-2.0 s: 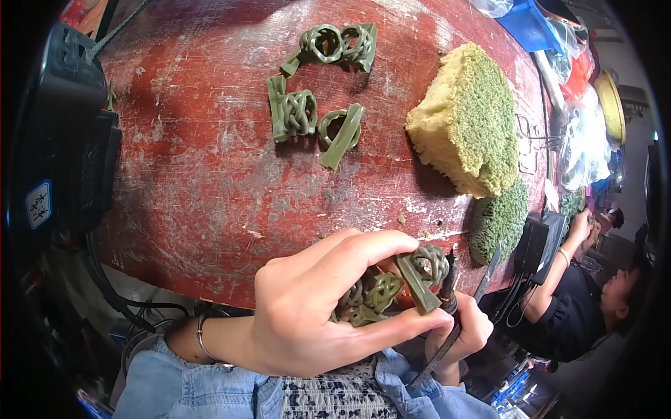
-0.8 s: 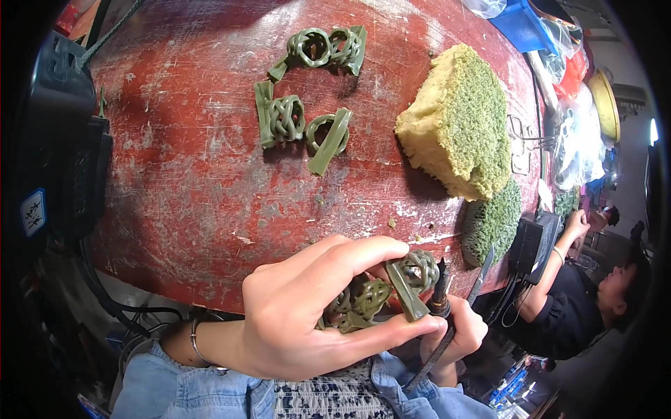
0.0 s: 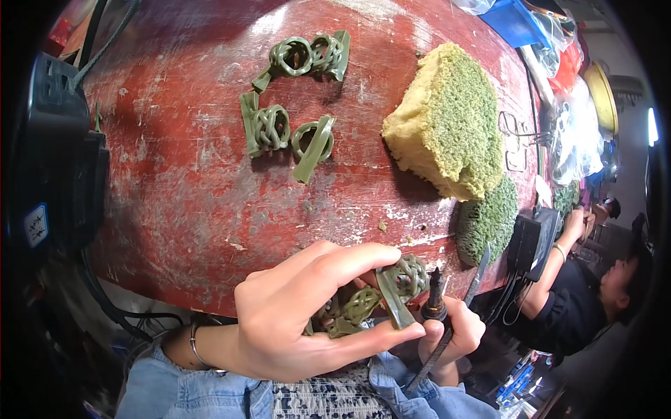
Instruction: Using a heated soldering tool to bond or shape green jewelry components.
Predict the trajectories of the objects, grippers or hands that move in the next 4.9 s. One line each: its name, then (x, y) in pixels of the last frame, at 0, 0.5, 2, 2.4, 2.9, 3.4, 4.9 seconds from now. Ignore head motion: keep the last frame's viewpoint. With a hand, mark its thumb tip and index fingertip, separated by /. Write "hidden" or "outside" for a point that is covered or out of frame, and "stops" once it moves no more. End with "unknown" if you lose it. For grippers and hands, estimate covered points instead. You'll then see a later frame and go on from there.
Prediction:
black soldering iron: (433, 304) (431, 305) (438, 304) (437, 303) (481, 307) (487, 311) (403, 305)
thin metal carving knife: (456, 317) (458, 317) (458, 319) (459, 319) (470, 330) (465, 318) (446, 324)
green lattice wax ring with stem: (403, 285) hidden hidden (408, 286) (417, 294) (415, 301) (368, 256)
bunch of green wax rings: (347, 310) hidden hidden (351, 313) (362, 328) (343, 318) (316, 291)
right hand: (412, 321)/(431, 299) (400, 322)/(430, 300) (408, 322)/(431, 301) (415, 322)/(433, 301) (422, 325)/(428, 293) (401, 325)/(418, 302) (377, 327)/(416, 302)

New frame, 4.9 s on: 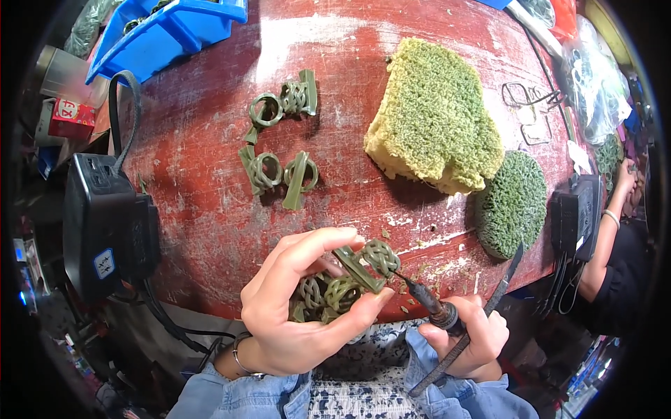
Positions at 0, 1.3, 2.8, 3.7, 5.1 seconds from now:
black soldering iron: (432, 306) (436, 308) (449, 301) (450, 303) (441, 250)
thin metal carving knife: (477, 323) (476, 323) (478, 321) (479, 322) (467, 292)
green lattice wax ring with stem: (370, 263) (371, 262) (387, 265) (388, 267) outside
bunch of green wax rings: (323, 296) (325, 296) (342, 303) (343, 304) hidden
left hand: (378, 290)/(348, 230) (378, 290)/(348, 228) (396, 297)/(372, 237) (397, 297)/(373, 237) outside
right hand: (407, 330)/(445, 302) (407, 331)/(443, 299) (418, 326)/(449, 299) (420, 325)/(451, 298) (440, 285)/(444, 274)

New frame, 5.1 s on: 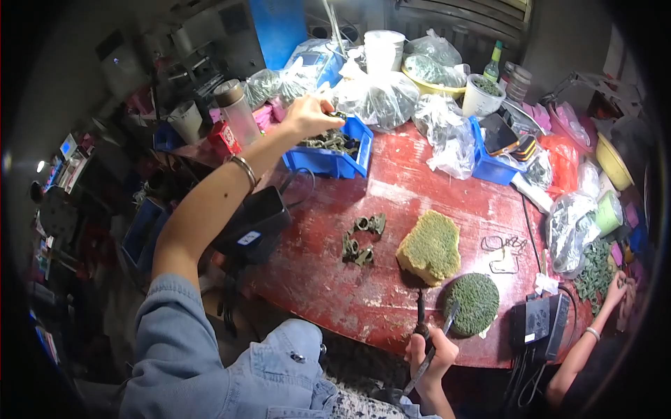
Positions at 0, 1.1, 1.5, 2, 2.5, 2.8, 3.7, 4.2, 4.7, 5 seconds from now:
black soldering iron: (421, 319) (446, 329) (465, 335) (464, 330) (448, 323) (450, 315) (450, 331) (449, 326) (453, 331) (452, 332)
thin metal carving knife: (432, 352) (448, 354) (473, 350) (441, 325) (443, 319) (445, 314) (438, 325) (443, 322) stops
green lattice wax ring with stem: (349, 248) (353, 246) (387, 298) (398, 316) (393, 317) stops
left hand: (342, 126)/(330, 112) (350, 263)/(352, 253) (380, 304)/(382, 276) (384, 329)/(396, 302) (380, 325)/(394, 299) (382, 326)/(392, 301) stops
right hand: (415, 335)/(420, 341) (432, 343)/(420, 351) (440, 333)/(432, 326) (432, 324)/(428, 321) (424, 316)/(417, 318) (430, 315)/(418, 319) (428, 325)/(421, 324) stops

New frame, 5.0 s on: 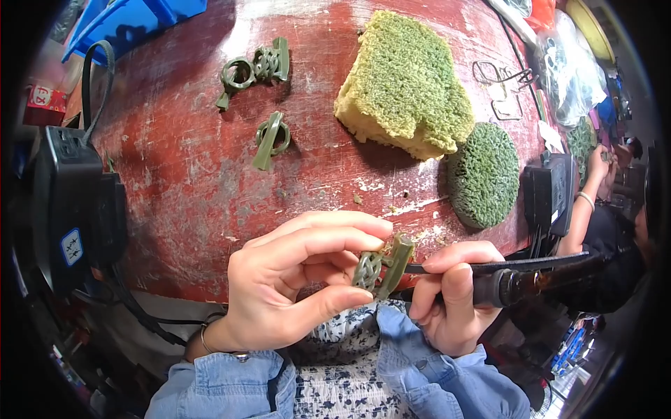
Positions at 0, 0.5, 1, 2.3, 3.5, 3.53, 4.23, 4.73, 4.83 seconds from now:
black soldering iron: (516, 286) (495, 249) (511, 272) (505, 293) (490, 285) (491, 287) (482, 279) stops
thin metal carving knife: (493, 266) (480, 238) (491, 255) (499, 272) (478, 246) (480, 247) (467, 248) (478, 245) (475, 243)
green lattice wax ring with stem: (382, 269) (385, 268) (385, 266) (389, 274) (364, 287) (366, 288) (381, 263) stops
left hand: (374, 299)/(372, 238) (381, 299)/(375, 237) (375, 295)/(371, 236) (379, 302)/(380, 248) (360, 297)/(386, 249) (360, 295)/(385, 250) (390, 309)/(367, 202) (394, 311)/(367, 211) (375, 299)/(374, 219)
right hand: (464, 273)/(431, 260) (462, 241)/(429, 246) (472, 261)/(440, 253) (467, 275)/(438, 263) (416, 297)/(394, 260) (414, 297)/(392, 262) (400, 293)/(398, 269) (399, 289)/(394, 260) (395, 290)/(390, 262)

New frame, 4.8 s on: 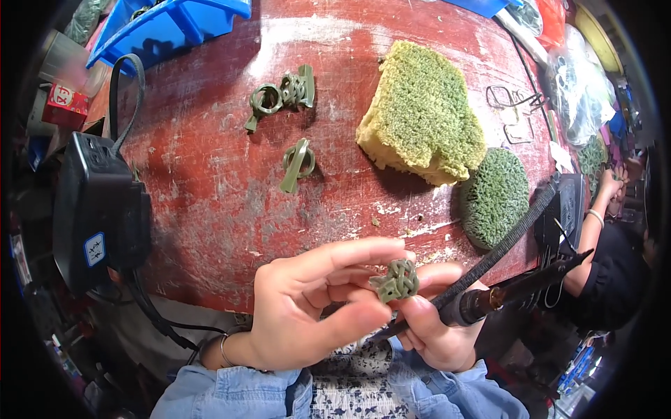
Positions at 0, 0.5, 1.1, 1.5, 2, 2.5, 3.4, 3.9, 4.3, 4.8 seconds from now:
black soldering iron: (486, 301) (491, 245) (466, 286) (426, 296) (422, 293) (430, 295) (430, 293) (433, 300) (435, 300) (442, 295)
thin metal carving knife: (482, 266) (507, 289) (480, 312) (459, 310) (455, 309) (458, 309) stops
green lattice wax ring with stem: (395, 282) (370, 258) (364, 252) (359, 248) (357, 247) (358, 248) (359, 249) (365, 251) (366, 251) (372, 247)
left hand: (388, 315)/(390, 241) (368, 285)/(361, 222) (367, 284)/(346, 217) (365, 284)/(343, 218) (367, 281)/(345, 216) (364, 278)/(345, 219) (367, 283)/(346, 220) (359, 270)/(346, 221) (353, 265)/(346, 224) (374, 285)/(358, 223)
right hand: (407, 308)/(404, 282) (466, 259)/(506, 237) (436, 306)/(468, 278) (403, 318)/(438, 287) (398, 315)/(436, 286) (400, 318)/(438, 287) (402, 313)/(438, 287) (404, 321)/(438, 291) (407, 320)/(438, 291) (415, 317)/(439, 293)

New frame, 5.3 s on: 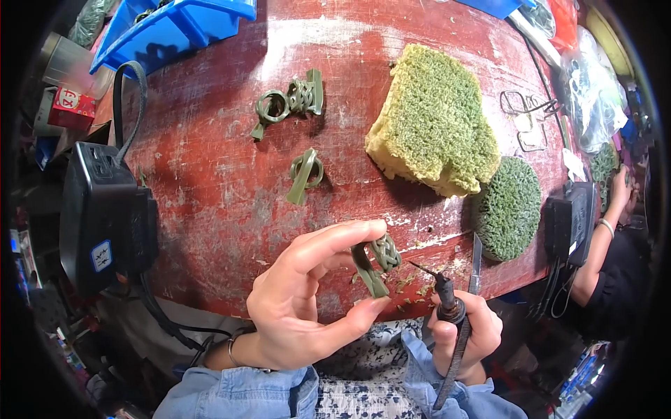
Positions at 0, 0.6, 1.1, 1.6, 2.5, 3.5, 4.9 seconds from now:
black soldering iron: (448, 302) (467, 273) (477, 299) (449, 304) (431, 303) stops
green lattice wax ring with stem: (377, 261) (392, 285) (394, 288) (378, 268) (365, 259) (363, 259) (355, 256)
left hand: (380, 302)/(359, 226) (386, 313)/(384, 249) (401, 324)/(393, 254) (376, 293)/(378, 245) (367, 278)/(362, 231) (366, 278)/(362, 231) (368, 276)/(353, 230)
right hand: (418, 322)/(440, 297) (396, 298)/(412, 267) (400, 317)/(414, 289) (424, 326)/(440, 297) (402, 324)/(437, 299) (399, 323)/(436, 297) (406, 320)/(441, 295)

